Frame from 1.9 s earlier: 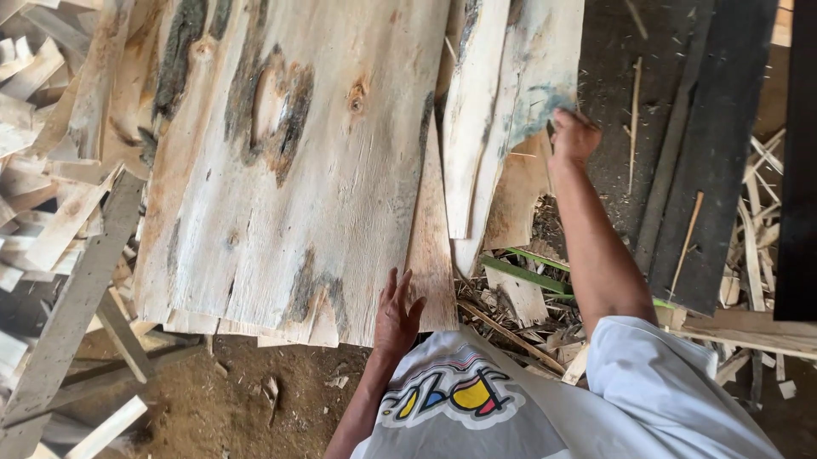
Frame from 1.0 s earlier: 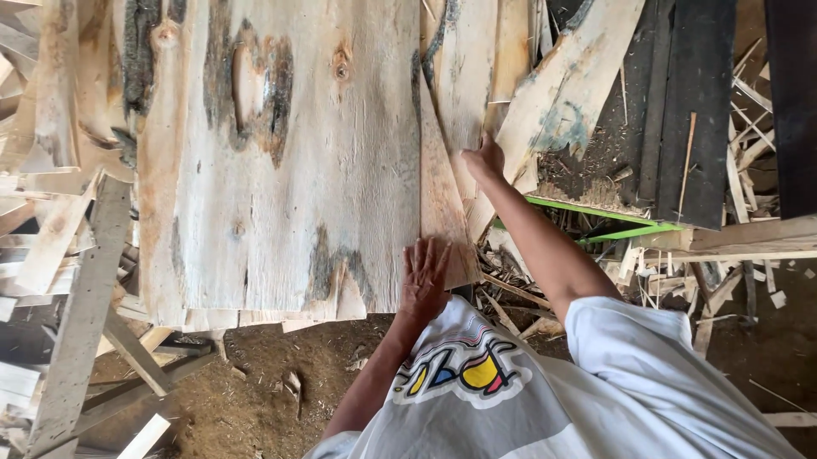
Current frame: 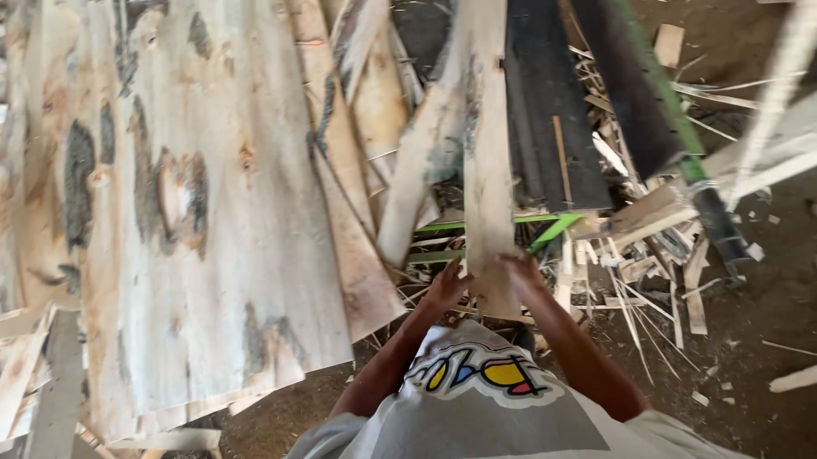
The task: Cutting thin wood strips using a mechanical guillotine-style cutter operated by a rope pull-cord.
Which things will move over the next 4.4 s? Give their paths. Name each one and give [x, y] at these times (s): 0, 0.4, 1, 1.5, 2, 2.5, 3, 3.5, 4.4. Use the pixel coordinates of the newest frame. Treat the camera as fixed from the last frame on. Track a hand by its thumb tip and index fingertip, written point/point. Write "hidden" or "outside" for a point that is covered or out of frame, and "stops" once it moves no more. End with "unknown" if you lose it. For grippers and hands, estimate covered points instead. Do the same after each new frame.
narrow pale wood strip: [486, 140] [564, 138] [583, 126] [588, 130] [593, 138] [598, 136] [603, 122] [594, 135] [603, 125]
green cutter blade arm with black handle: [651, 89] [651, 89] [651, 89] [651, 89] [651, 89] [664, 119] [671, 116] [654, 132] [670, 123]
braided pull rope: [772, 96] [772, 96] [772, 96] [772, 96] [772, 96] [772, 96] [665, 199] [645, 291] [525, 276]
left hand: [474, 275]/[464, 258] [520, 265]/[513, 255] [542, 247]/[517, 226] [541, 244]/[542, 245] [543, 236]/[547, 239] [566, 265]/[548, 247] [577, 227]/[554, 195] [577, 236]/[553, 205] [586, 233]/[558, 202]
right hand: [497, 254]/[513, 244] [539, 272]/[540, 248] [576, 282]/[565, 270] [579, 257]/[569, 255] [601, 262]/[577, 262] [735, 240]/[693, 242] [701, 254]/[700, 232] [681, 268]/[683, 247] [703, 245]/[721, 220]

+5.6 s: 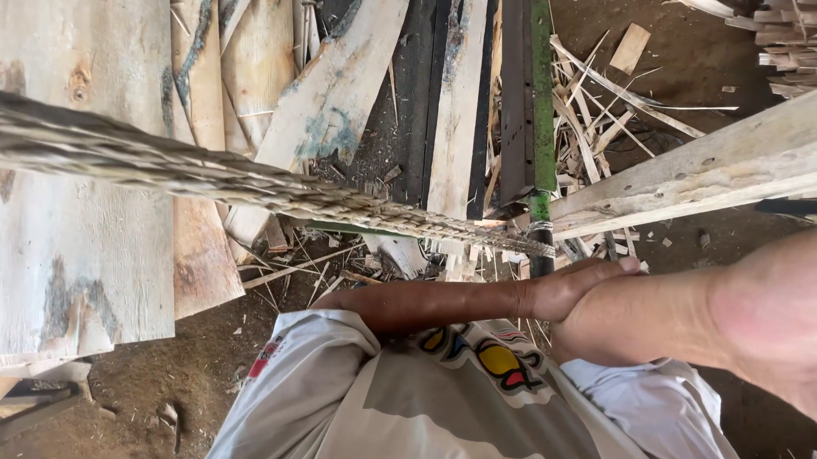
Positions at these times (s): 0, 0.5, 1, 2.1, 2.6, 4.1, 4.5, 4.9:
narrow pale wood strip: [457, 108] [457, 108] [457, 108] [463, 94] [463, 130] [401, 143] [428, 142] [426, 152]
left hand: [620, 256]/[648, 281] [611, 256]/[651, 282] [489, 306]/[513, 305] [452, 202]/[441, 169] [432, 226]/[428, 221] [386, 120]/[374, 98] [411, 128]/[399, 108] [437, 215]/[425, 187]

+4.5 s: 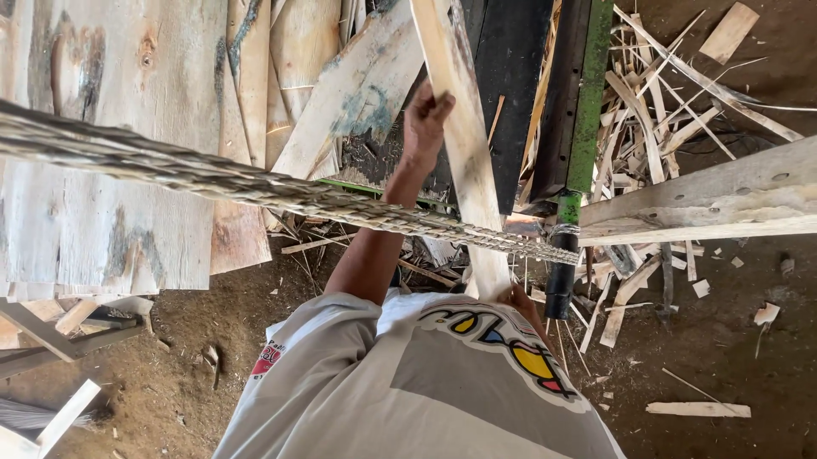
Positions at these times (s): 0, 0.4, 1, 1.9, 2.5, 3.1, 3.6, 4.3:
narrow pale wood strip: [463, 115] [465, 126] [419, 136] outside hidden hidden hidden hidden
blue-stained notched veneer piece: [361, 83] [361, 83] [361, 83] [361, 83] [361, 83] [361, 83] [288, 72] [337, 55]
left hand: [449, 100]/[440, 78] [470, 195]/[460, 165] [434, 188]/[434, 181] [90, 421]/[94, 411] outside [218, 277]/[194, 254] [255, 240]/[233, 211] [270, 247]/[256, 214]
right hand: [491, 296]/[493, 287] [486, 299]/[487, 286] [479, 288]/[479, 278] [254, 384]/[248, 376] [227, 448]/[228, 430] [274, 274]/[283, 261] [277, 227]/[283, 219] [338, 192]/[340, 193]

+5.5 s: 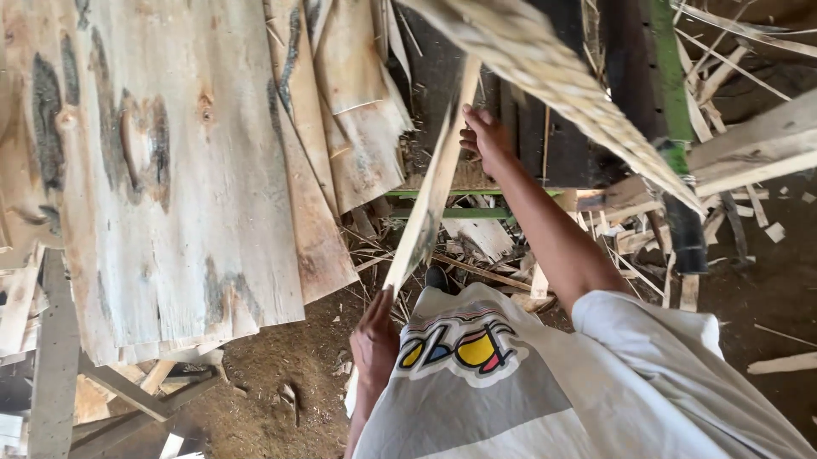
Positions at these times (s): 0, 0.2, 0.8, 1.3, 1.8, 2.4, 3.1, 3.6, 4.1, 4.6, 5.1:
blue-stained notched veneer piece: [447, 147] [434, 137] [414, 115] [573, 39] [601, 82] [680, 56] [689, 33] [706, 45] [665, 53] [638, 40] [685, 23]
green cutter blade arm with black handle: [657, 70] [657, 70] [657, 70] [657, 70] [657, 70] [742, 58] [700, 76] [701, 87] [739, 65] [724, 53] [729, 45]
braided pull rope: [562, 83] [562, 83] [562, 83] [562, 83] [562, 83] [562, 83] [569, 273] [543, 240] [578, 188] [556, 192] [552, 173]
left hand: [380, 309]/[389, 289] [382, 317]/[387, 292] [387, 311]/[389, 288] [429, 237]/[434, 225] [477, 235]/[476, 222] [539, 214]/[522, 198] [571, 179]/[551, 160] [537, 208]/[523, 189] [597, 142]/[566, 119] [566, 117]/[554, 109] [544, 71]/[541, 46]
right hand: [463, 110]/[464, 111] [456, 98]/[463, 102] outside [566, 253]/[556, 254] [567, 254]/[556, 254] [783, 201]/[725, 198] [691, 229]/[701, 204] [683, 236]/[689, 216] [722, 218]/[720, 195] [699, 214]/[707, 195] [708, 215]/[710, 198]

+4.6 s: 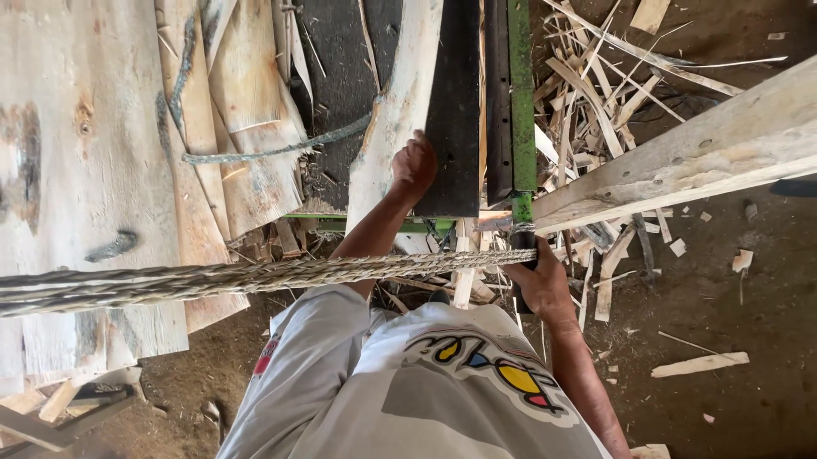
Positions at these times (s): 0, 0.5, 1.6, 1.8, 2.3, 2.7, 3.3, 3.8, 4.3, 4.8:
blue-stained notched veneer piece: [402, 96] [417, 90] [439, 124] [455, 129] [468, 114] [464, 108] [464, 121] [472, 141] [462, 149] [442, 158]
green cutter blade arm with black handle: [516, 102] [515, 95] [528, 102] [525, 107] [513, 109] [504, 112] [502, 124] [503, 146] [499, 148] [503, 154]
braided pull rope: [268, 277] [258, 257] [284, 301] [291, 294] [299, 300] [304, 312] [301, 323] [341, 340] [339, 348] [332, 388]
left hand: [423, 144]/[414, 134] [379, 103]/[375, 76] [417, 191]/[405, 156] [433, 181]/[421, 147] [449, 165]/[440, 131] [455, 157]/[444, 126] [455, 158]/[445, 129] [458, 150]/[456, 117] [444, 161]/[443, 123] [437, 186]/[438, 171]
right hand: [506, 261]/[514, 242] [504, 266]/[519, 244] [532, 267]/[535, 243] [529, 264]/[533, 240] [510, 263]/[515, 242] [507, 268]/[516, 243] [501, 264]/[512, 243] [503, 254]/[514, 241] [500, 263]/[510, 243] [511, 268]/[502, 245]

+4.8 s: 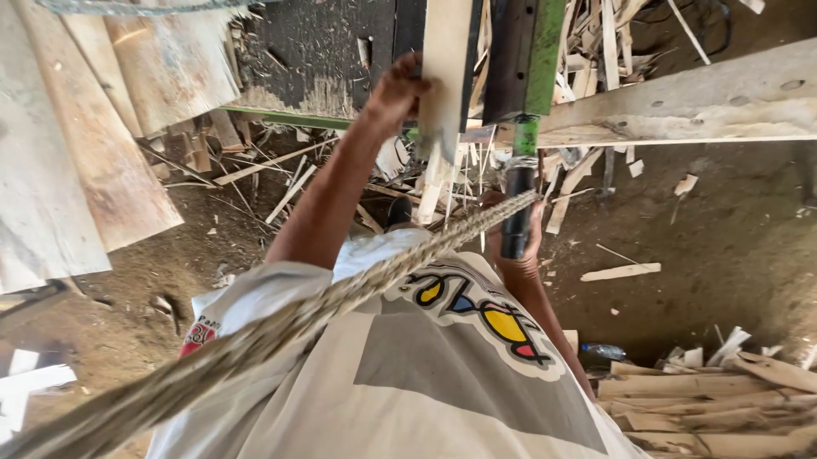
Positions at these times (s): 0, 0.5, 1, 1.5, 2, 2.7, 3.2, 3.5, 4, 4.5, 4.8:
blue-stained notched veneer piece: [446, 45] [391, 20] [209, 4] outside outside [210, 10] outside [190, 11] outside outside [171, 42]
green cutter blade arm with black handle: [534, 51] [529, 45] [513, 26] [492, 39] [497, 23] [513, 17] [511, 7] [507, 12] [534, 14] [492, 25] [529, 4]
braided pull rope: [300, 319] [249, 301] [259, 283] [233, 263] [206, 268] [282, 302] [279, 296] [267, 278] [393, 307] [206, 244] [233, 93]
left hand: [435, 84]/[437, 63] [397, 43]/[389, 18] [330, 16]/[318, 16] [340, 3]/[329, 4] [313, 23]/[283, 1] [200, 49]/[170, 31] [250, 4]/outside [236, 24]/[223, 14] outside outside [186, 59]/[174, 49]
right hand: [513, 200]/[502, 170] [461, 178]/[460, 174] [476, 198]/[489, 153] [460, 189]/[480, 160] [461, 197]/[477, 170] [480, 205]/[496, 165] [484, 208]/[498, 172] [478, 197]/[493, 165] [497, 188]/[510, 166] [461, 193]/[475, 174] [504, 187]/[481, 161]

